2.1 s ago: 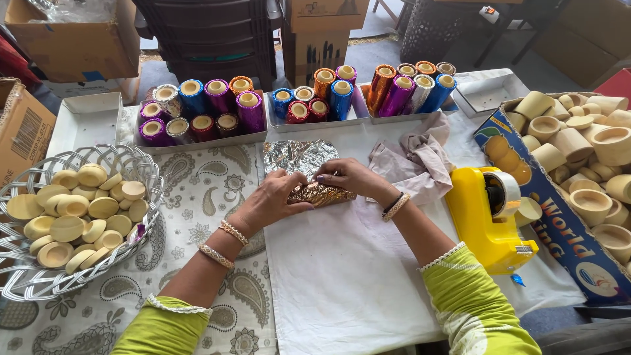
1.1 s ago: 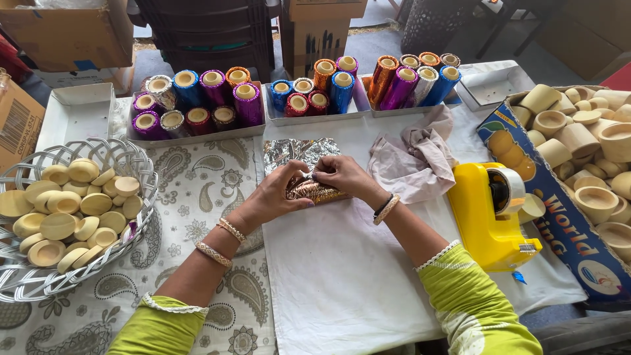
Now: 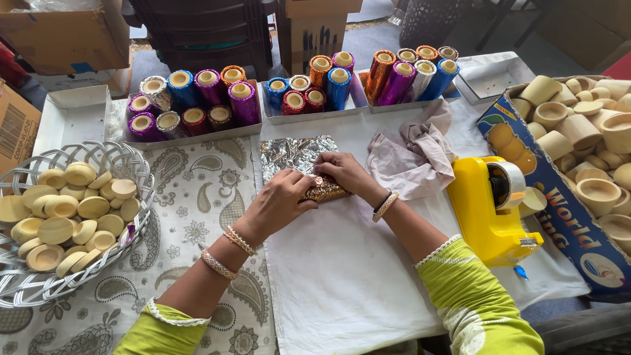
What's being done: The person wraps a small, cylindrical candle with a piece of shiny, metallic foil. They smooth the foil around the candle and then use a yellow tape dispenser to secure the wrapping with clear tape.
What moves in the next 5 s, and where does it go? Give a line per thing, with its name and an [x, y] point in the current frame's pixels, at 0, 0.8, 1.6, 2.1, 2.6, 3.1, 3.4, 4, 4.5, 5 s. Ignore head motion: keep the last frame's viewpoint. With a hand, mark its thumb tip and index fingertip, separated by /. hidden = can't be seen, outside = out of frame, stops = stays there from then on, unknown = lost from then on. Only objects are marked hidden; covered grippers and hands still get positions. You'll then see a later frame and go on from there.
copper foil-wrapped cylindrical candle: [317, 186] [322, 187] [324, 189] [324, 189] [325, 188] [321, 187] [311, 187] [300, 188] [299, 182] [307, 177]
left hand: [315, 207]/[311, 184] [317, 207]/[316, 185] [316, 211]/[318, 187] [316, 211]/[320, 188] [315, 211]/[318, 187] [316, 208]/[311, 179] [317, 205]/[307, 175] [297, 157]/[287, 132] [295, 151]/[292, 148] [300, 170]/[298, 164]
right hand: [317, 168]/[317, 171] [315, 161]/[314, 165] [310, 174]/[311, 172] [316, 177]/[316, 174] [320, 169]/[320, 165] [329, 178]/[321, 159] [325, 198]/[313, 179] [325, 194]/[312, 179] [325, 182]/[315, 164] [322, 174]/[317, 157]

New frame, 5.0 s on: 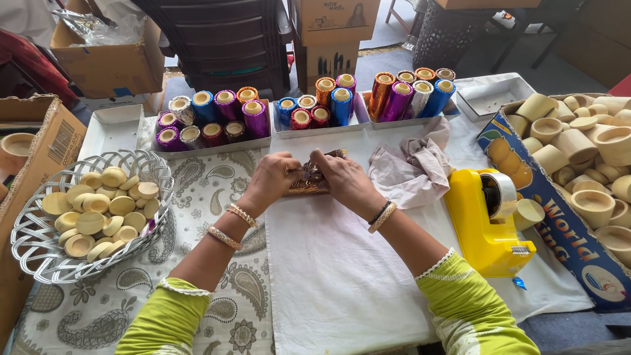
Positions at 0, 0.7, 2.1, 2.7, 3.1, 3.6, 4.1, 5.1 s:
copper foil-wrapped cylindrical candle: [309, 180] [310, 177] [306, 174] [300, 175] [313, 166] stops
left hand: [303, 175]/[301, 169] [296, 184]/[301, 183] [289, 186]/[298, 174] [280, 193]/[283, 188] [303, 179]/[315, 169] [297, 178]/[309, 167] stops
right hand: [322, 178]/[317, 162] [322, 177]/[329, 170] [322, 176]/[320, 171] [324, 175]/[324, 172] [327, 175]/[320, 170] [334, 177]/[325, 170] [392, 147]/[382, 142] [517, 232]/[522, 233]

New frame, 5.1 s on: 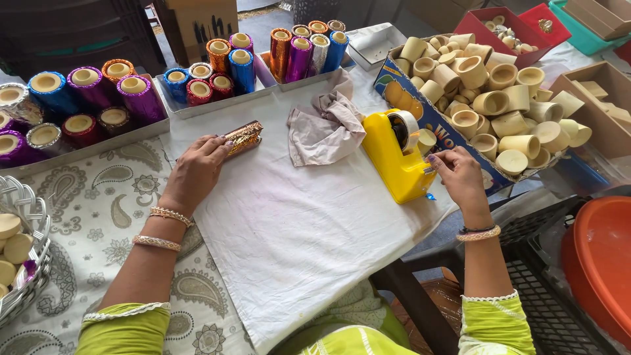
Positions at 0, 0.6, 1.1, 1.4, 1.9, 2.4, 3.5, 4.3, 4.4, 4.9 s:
left hand: [221, 156]/[230, 142] [222, 155]/[230, 142] [221, 156]/[229, 142] [220, 155]/[228, 143] [224, 156]/[230, 144] [223, 157]/[227, 151] [224, 155]/[232, 143] [226, 154]/[228, 148] [227, 154]/[229, 147] [237, 156]/[224, 130]
right hand: [429, 158]/[432, 158] [444, 156]/[440, 156] [442, 171]/[447, 169] [440, 179]/[442, 176] [435, 190]/[441, 189] [306, 155]/[310, 148] [242, 136]/[249, 127] [247, 142]/[259, 125] [243, 135]/[260, 126] [278, 115]/[280, 109]

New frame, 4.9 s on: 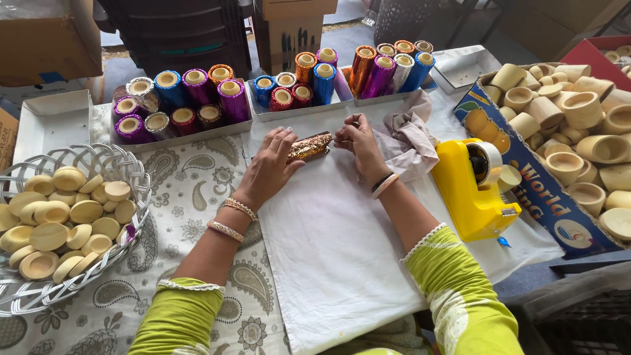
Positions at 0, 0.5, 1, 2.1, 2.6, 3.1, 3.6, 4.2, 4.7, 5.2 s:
copper foil-wrapped cylindrical candle: [304, 149] [294, 137] [289, 130] [290, 144] [294, 147] [293, 150] [290, 150] stops
left hand: [301, 162]/[295, 136] [296, 159]/[280, 124] [289, 144]/[270, 122] [301, 163]/[283, 137] [304, 166]/[291, 137] [292, 151]/[291, 131] [281, 149]/[289, 129] [282, 143]/[287, 132] [288, 145]/[290, 122] [285, 142]/[287, 121]
right hand: [344, 128]/[347, 123] [338, 132]/[341, 123] [335, 127]/[336, 120] [324, 133]/[326, 125] [304, 153]/[308, 136] [301, 148]/[307, 136] [294, 135]/[301, 131] [285, 148]/[297, 131] [296, 135]/[296, 128] [297, 146]/[287, 131]

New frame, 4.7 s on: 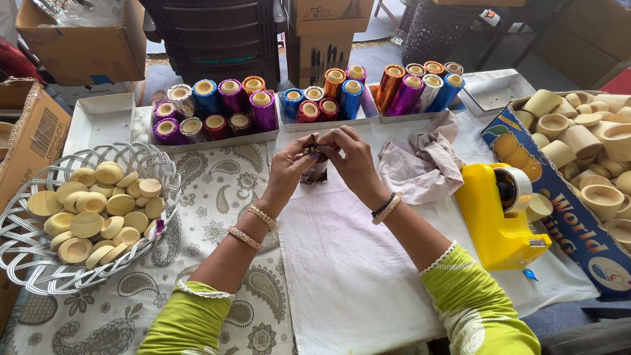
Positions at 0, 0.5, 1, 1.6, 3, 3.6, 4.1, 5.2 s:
left hand: [314, 157]/[317, 134] [310, 154]/[314, 134] [314, 152]/[315, 139] [317, 153]/[310, 145] [312, 157]/[317, 140] [307, 156]/[321, 136] [306, 158]/[320, 136] [315, 161]/[321, 142]
right hand: [322, 147]/[323, 141] [323, 158]/[315, 144] [320, 153]/[319, 137] [319, 149]/[315, 141] [329, 150]/[323, 140] [342, 140]/[337, 124] [339, 147]/[330, 136] [543, 226]/[544, 219]

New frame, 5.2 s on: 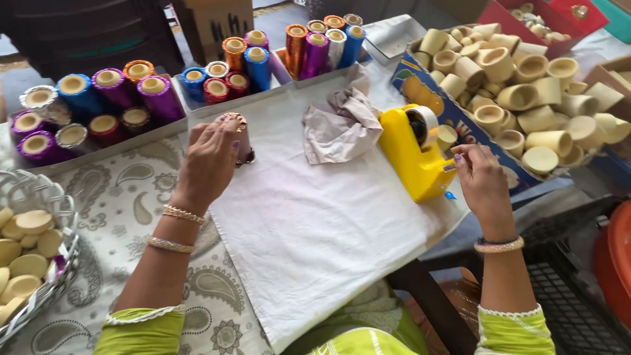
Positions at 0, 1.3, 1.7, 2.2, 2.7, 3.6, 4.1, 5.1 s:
copper foil-wrapped cylindrical candle: [239, 140] [242, 142] [243, 141] [239, 140] [241, 142] [242, 144] [242, 142] [211, 134]
left hand: [235, 143]/[236, 122] [237, 144]/[236, 125] [237, 145]/[237, 125] [234, 144]/[234, 124] [235, 147]/[235, 122] [237, 148]/[234, 127] [227, 142]/[229, 118] [202, 127]/[180, 114]
right hand: [456, 157]/[457, 151] [465, 169]/[466, 166] [463, 177]/[469, 176] [455, 186]/[459, 187] [326, 148]/[332, 145] [233, 120]/[238, 110] [236, 117]/[243, 102] [247, 103]/[239, 106]

